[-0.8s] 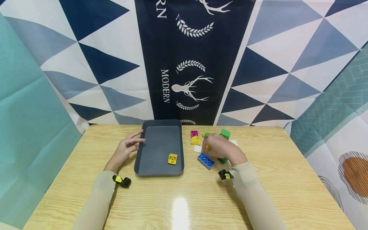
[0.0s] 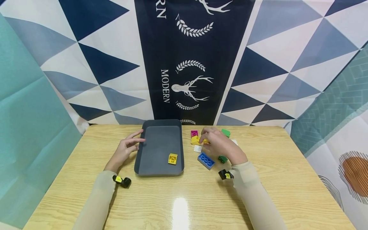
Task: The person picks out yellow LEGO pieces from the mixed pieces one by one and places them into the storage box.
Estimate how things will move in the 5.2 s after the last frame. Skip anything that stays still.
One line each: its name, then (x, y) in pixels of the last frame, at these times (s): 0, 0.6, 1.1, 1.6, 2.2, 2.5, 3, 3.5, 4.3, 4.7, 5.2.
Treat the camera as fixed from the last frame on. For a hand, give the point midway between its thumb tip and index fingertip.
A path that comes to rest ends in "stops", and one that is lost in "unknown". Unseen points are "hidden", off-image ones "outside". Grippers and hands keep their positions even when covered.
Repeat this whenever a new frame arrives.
flat yellow square LEGO piece: (206, 141) (205, 137) (204, 137) (206, 137) (207, 132) (206, 133) (204, 133) (200, 132) (190, 133) (187, 132) (183, 128)
right hand: (208, 145) (206, 139) (206, 140) (207, 141) (208, 134) (207, 136) (205, 135) (201, 135) (193, 135) (189, 135) (186, 131)

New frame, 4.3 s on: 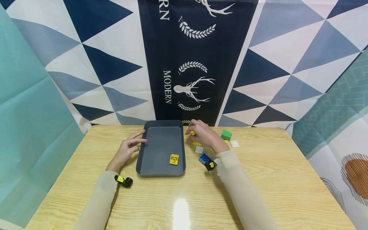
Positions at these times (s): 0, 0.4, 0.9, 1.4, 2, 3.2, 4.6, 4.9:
flat yellow square LEGO piece: (192, 134) (188, 133) (185, 128) (183, 127) (177, 128) (171, 133) (170, 142) (171, 142)
right hand: (194, 136) (190, 136) (188, 132) (186, 131) (180, 131) (174, 138) (175, 147) (175, 147)

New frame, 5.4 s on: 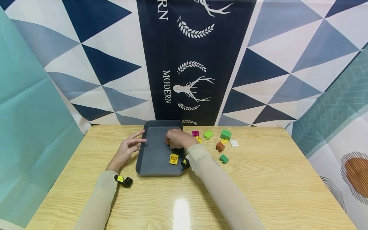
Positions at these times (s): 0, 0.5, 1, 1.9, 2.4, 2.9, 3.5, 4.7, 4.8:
right hand: (175, 147) (172, 147) (171, 147) (169, 142) (172, 141) (175, 143) (182, 139) (198, 137) (198, 137)

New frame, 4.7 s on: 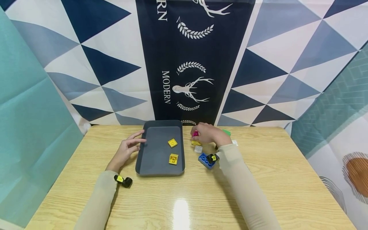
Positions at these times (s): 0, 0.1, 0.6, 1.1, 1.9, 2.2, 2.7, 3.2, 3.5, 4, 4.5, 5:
right hand: (197, 138) (197, 138) (196, 138) (195, 141) (196, 145) (197, 146) (198, 146) (198, 146) (198, 145) stops

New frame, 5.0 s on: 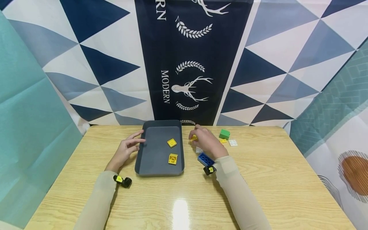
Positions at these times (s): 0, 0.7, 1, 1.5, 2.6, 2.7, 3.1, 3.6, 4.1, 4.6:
yellow LEGO brick: (194, 138) (195, 135) (195, 133) (193, 135) (189, 134) (188, 134) (184, 136) (178, 137) (172, 138) (166, 139)
right hand: (196, 143) (197, 138) (197, 136) (196, 138) (191, 137) (191, 137) (187, 139) (180, 140) (175, 142) (169, 143)

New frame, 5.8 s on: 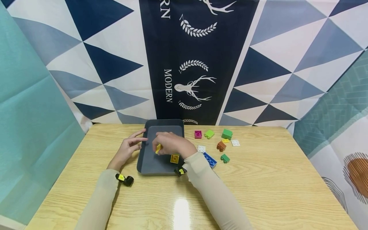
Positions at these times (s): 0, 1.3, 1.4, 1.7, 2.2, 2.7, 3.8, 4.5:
yellow LEGO brick: (159, 148) (159, 158) stops
right hand: (162, 154) (164, 163) (163, 164) (163, 164) (163, 164) (160, 163) (159, 163) (161, 154)

